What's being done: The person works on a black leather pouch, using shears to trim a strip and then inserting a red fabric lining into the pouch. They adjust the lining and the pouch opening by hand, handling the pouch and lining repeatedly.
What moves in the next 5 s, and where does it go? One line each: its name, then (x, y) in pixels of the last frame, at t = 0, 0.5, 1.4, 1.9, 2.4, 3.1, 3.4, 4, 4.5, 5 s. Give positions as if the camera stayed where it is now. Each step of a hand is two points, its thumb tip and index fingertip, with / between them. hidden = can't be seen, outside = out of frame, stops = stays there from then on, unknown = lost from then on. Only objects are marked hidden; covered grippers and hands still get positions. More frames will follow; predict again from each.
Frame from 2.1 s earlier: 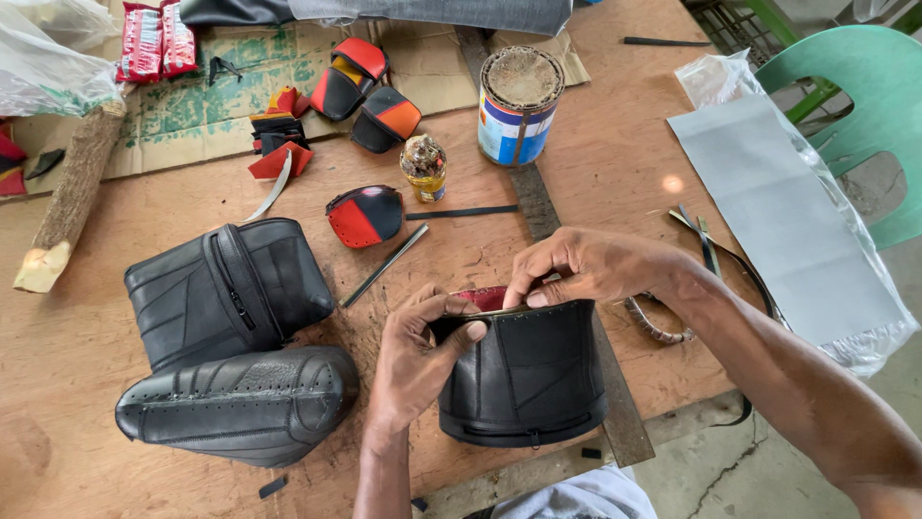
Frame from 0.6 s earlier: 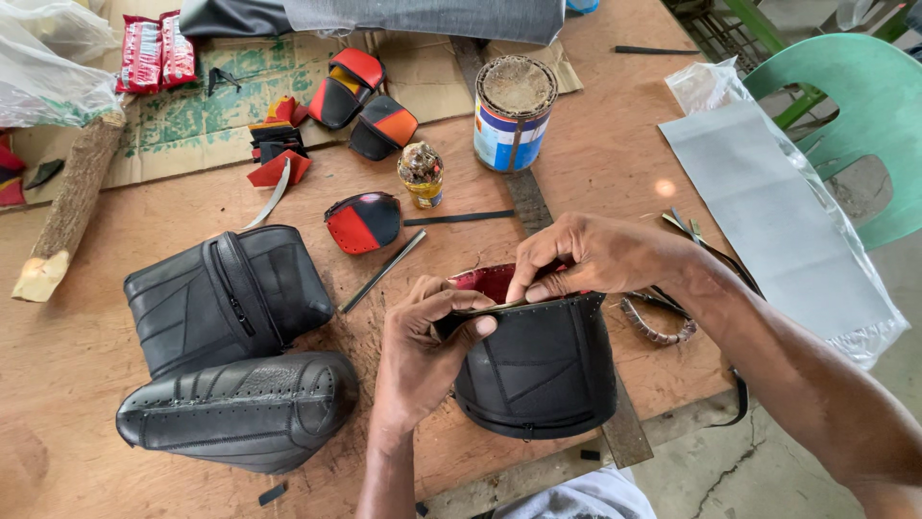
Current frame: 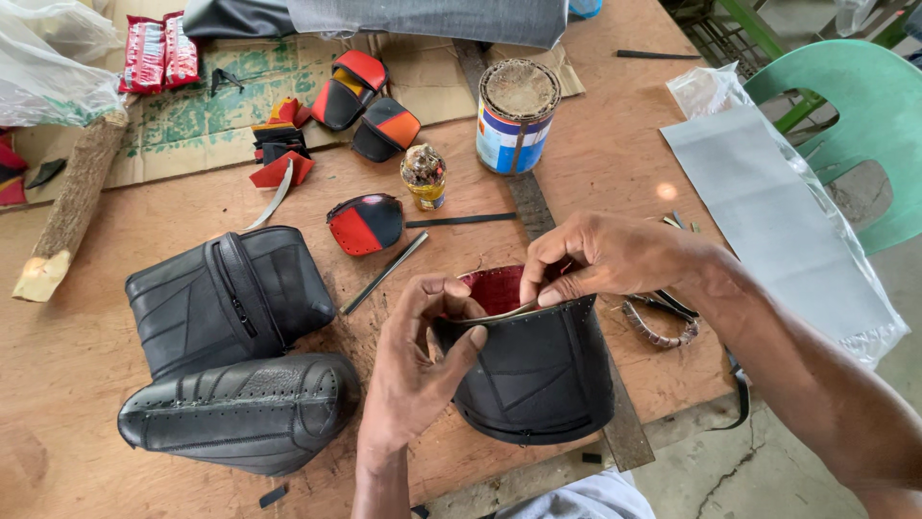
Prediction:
black leather pouch with red lining: (527, 359) (529, 361) (519, 385) (519, 386) (518, 384) (497, 290) (501, 286) (501, 288) stops
left hand: (492, 336)/(471, 304) (507, 341)/(492, 310) (510, 348)/(496, 319) (509, 348)/(495, 322) (510, 347)/(495, 320) (507, 308)/(494, 289) (518, 321)/(510, 302) (521, 352)/(535, 326) (521, 349)/(530, 326) (483, 341)/(475, 325)
right hand: (545, 311)/(527, 306) (546, 318)/(526, 314) (543, 322)/(515, 321) (545, 323)/(516, 323) (550, 318)/(516, 321) (549, 312)/(516, 245) (537, 306)/(523, 252) (549, 334)/(534, 304) (568, 269)/(575, 282) (572, 332)/(556, 306)

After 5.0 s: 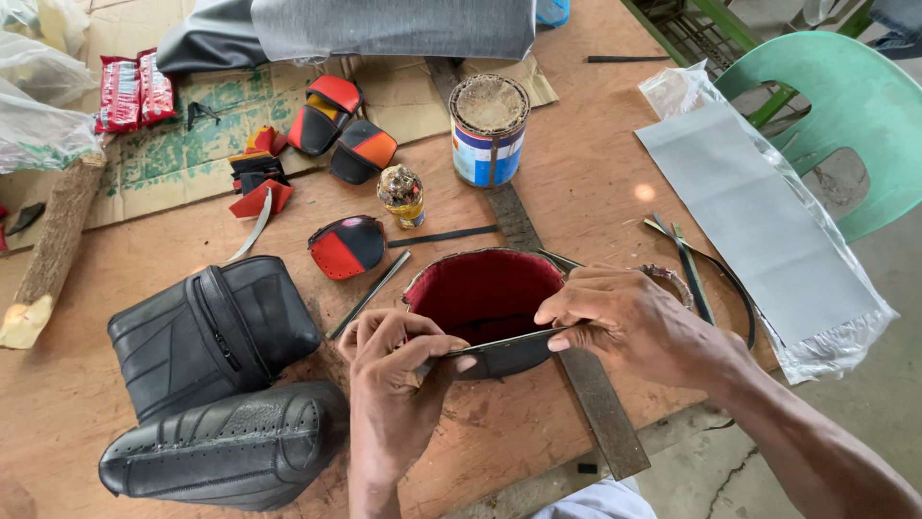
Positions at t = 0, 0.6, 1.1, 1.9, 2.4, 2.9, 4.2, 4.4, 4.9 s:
black leather pouch with red lining: (486, 313) (517, 298) (497, 330) (516, 392) (522, 406) (522, 422) (522, 389) stops
left hand: (467, 362)/(458, 346) (483, 369)/(474, 354) (418, 325)/(416, 318) (428, 325)/(445, 293) (447, 325)/(455, 300) (485, 346)/(475, 311) (492, 323)/(469, 284) (495, 327)/(470, 288) (496, 330)/(474, 293)
right hand: (557, 347)/(540, 321) (490, 388)/(492, 362) (561, 397)/(576, 384) (534, 275)/(485, 279) (523, 344)/(494, 324) (527, 347)/(526, 323) (516, 313)/(515, 297) stops

